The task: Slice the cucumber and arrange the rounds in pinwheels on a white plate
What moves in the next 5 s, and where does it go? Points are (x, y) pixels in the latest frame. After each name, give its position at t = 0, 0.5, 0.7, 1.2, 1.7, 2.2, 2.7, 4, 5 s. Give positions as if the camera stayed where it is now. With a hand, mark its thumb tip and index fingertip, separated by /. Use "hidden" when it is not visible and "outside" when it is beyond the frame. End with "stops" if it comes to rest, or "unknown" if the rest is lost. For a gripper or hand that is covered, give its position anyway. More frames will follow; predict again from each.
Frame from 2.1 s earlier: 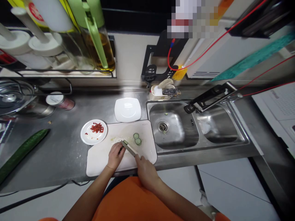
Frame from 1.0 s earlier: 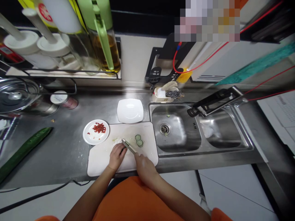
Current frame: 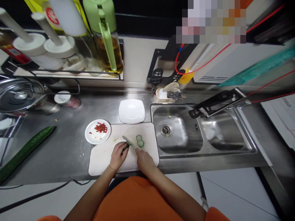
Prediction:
kitchen knife: (131, 144) (134, 151) (134, 151) (133, 150) (131, 147) (129, 145) (135, 145) (147, 161) (138, 153)
short cucumber piece: (124, 149) (124, 149) (124, 149) (124, 149) (124, 149) (124, 149) (109, 150) (96, 155) (96, 155)
cucumber slice: hidden hidden hidden hidden hidden hidden hidden (136, 141) (125, 143)
left hand: (126, 149)/(127, 144) (126, 149)/(127, 146) (126, 149)/(127, 146) (126, 149)/(127, 146) (126, 149)/(127, 146) (126, 149)/(127, 146) (111, 150)/(108, 146) (138, 143)/(138, 138) (124, 143)/(124, 138)
right hand: (141, 155)/(137, 153) (145, 163)/(140, 161) (145, 163)/(141, 161) (144, 161)/(140, 160) (142, 158)/(138, 158) (138, 154)/(135, 153) (145, 156)/(141, 151) (160, 173)/(154, 167) (148, 165)/(144, 162)

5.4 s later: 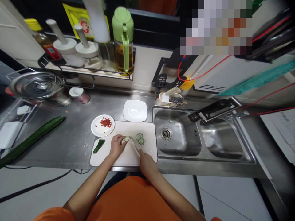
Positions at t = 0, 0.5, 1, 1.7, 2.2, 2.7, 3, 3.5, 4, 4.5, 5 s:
kitchen knife: (136, 148) (133, 147) (132, 147) (138, 154) (139, 153) (140, 155) (140, 155) (140, 152) (138, 148) (139, 148) (135, 147)
cucumber slice: (127, 139) (126, 139) (126, 139) (124, 139) (114, 136) stops
cucumber slice: hidden hidden hidden hidden hidden (137, 137) (137, 137) (128, 139) stops
left hand: (126, 140)/(125, 137) (125, 140)/(125, 137) (126, 140)/(125, 137) (122, 138)/(122, 139) (112, 137)/(112, 137) (135, 138)/(136, 134) (135, 138)/(136, 137) (126, 139)/(126, 137) (128, 140)/(128, 137) stops
right hand: (144, 158)/(139, 152) (141, 158)/(136, 152) (140, 157)/(136, 151) (149, 168)/(143, 163) (150, 167)/(144, 160) (151, 166)/(144, 161) (151, 167)/(145, 161) (150, 165)/(144, 159) (147, 161)/(143, 155) (148, 162)/(144, 155) (144, 160)/(140, 153)

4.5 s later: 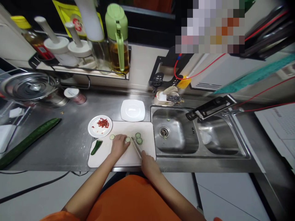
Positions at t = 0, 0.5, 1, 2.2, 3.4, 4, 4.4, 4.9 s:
cucumber slice: (128, 139) (127, 139) (127, 140) (127, 139) (112, 137) stops
cucumber slice: hidden hidden hidden hidden hidden (137, 136) (125, 138) (125, 139)
left hand: (127, 141)/(127, 137) (126, 142)/(126, 138) (125, 141)/(127, 137) (125, 141)/(126, 138) (132, 135)/(135, 133) (136, 136)/(137, 136) (125, 135)/(128, 137) (124, 139)/(123, 136)

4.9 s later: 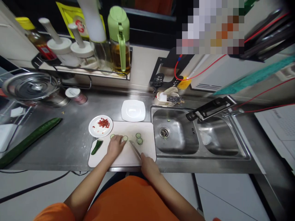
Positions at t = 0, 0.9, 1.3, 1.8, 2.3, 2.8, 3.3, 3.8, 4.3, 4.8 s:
kitchen knife: (137, 150) (131, 146) (131, 145) (135, 151) (135, 151) (136, 150) (137, 152) (136, 151) stops
cucumber slice: (125, 139) (126, 138) (126, 138) (126, 139) (113, 137) stops
cucumber slice: hidden hidden hidden hidden hidden hidden (138, 136) (134, 136) (126, 138) (127, 139)
left hand: (124, 139)/(123, 136) (124, 140)/(124, 137) (123, 140)/(124, 137) (123, 139)/(125, 139) (110, 137)/(111, 137) (120, 135)/(121, 133) (137, 135)/(140, 134) (132, 135)/(134, 136) (126, 136)/(127, 134) (125, 141)/(126, 137)
right hand: (147, 163)/(142, 158) (140, 157)/(136, 151) (139, 157)/(135, 152) (144, 162)/(139, 158) (145, 164)/(140, 159) (145, 164)/(141, 159) stops

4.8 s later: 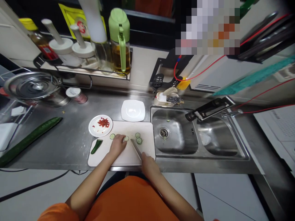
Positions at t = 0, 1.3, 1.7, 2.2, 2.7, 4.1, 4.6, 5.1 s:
kitchen knife: (137, 149) (132, 146) (136, 151) (136, 152) (136, 152) (136, 150) (136, 151) (132, 147)
cucumber slice: (126, 139) (126, 138) (127, 139) (123, 139) (112, 136) stops
cucumber slice: (137, 135) (137, 135) (137, 135) (137, 135) (137, 135) (127, 138) stops
left hand: (124, 140)/(125, 136) (124, 141)/(125, 138) (125, 139)/(125, 139) (120, 138)/(122, 137) (109, 136)/(110, 136) (126, 136)/(129, 137) (124, 140)/(124, 137) (123, 141)/(124, 137)
right hand: (146, 162)/(142, 158) (140, 158)/(137, 150) (146, 164)/(141, 159) (146, 164)/(141, 160) (146, 164)/(141, 160) (146, 164)/(142, 160) (146, 163)/(141, 159) (141, 160)/(137, 154)

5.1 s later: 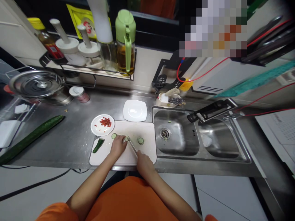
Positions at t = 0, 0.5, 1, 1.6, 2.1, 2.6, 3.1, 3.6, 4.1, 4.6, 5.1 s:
kitchen knife: (134, 147) (133, 146) (132, 146) (138, 153) (137, 151) (137, 152) (138, 154) (138, 153) (138, 153) (138, 152) (136, 150)
cucumber slice: (127, 138) (126, 138) (126, 138) (127, 138) (120, 136) (114, 136) stops
cucumber slice: (141, 141) (141, 141) (141, 141) (141, 141) (141, 141) (141, 141) (141, 141) (141, 141) (137, 139) (127, 139) (127, 139)
left hand: (125, 141)/(126, 137) (125, 141)/(126, 137) (125, 140)/(126, 137) (125, 138)/(126, 139) (119, 137)/(119, 137) (111, 137)/(112, 136) (138, 140)/(139, 139) (138, 140)/(140, 140) (135, 139)/(136, 139) (124, 138)/(127, 137) (124, 142)/(125, 137)
right hand: (143, 160)/(139, 154) (142, 157)/(137, 153) (140, 157)/(137, 151) (147, 165)/(143, 161) (148, 164)/(143, 161) (148, 164)/(143, 160) (148, 164)/(143, 160) (147, 164)/(142, 160) (148, 165)/(142, 160) (147, 164)/(143, 160) (146, 162)/(142, 158)

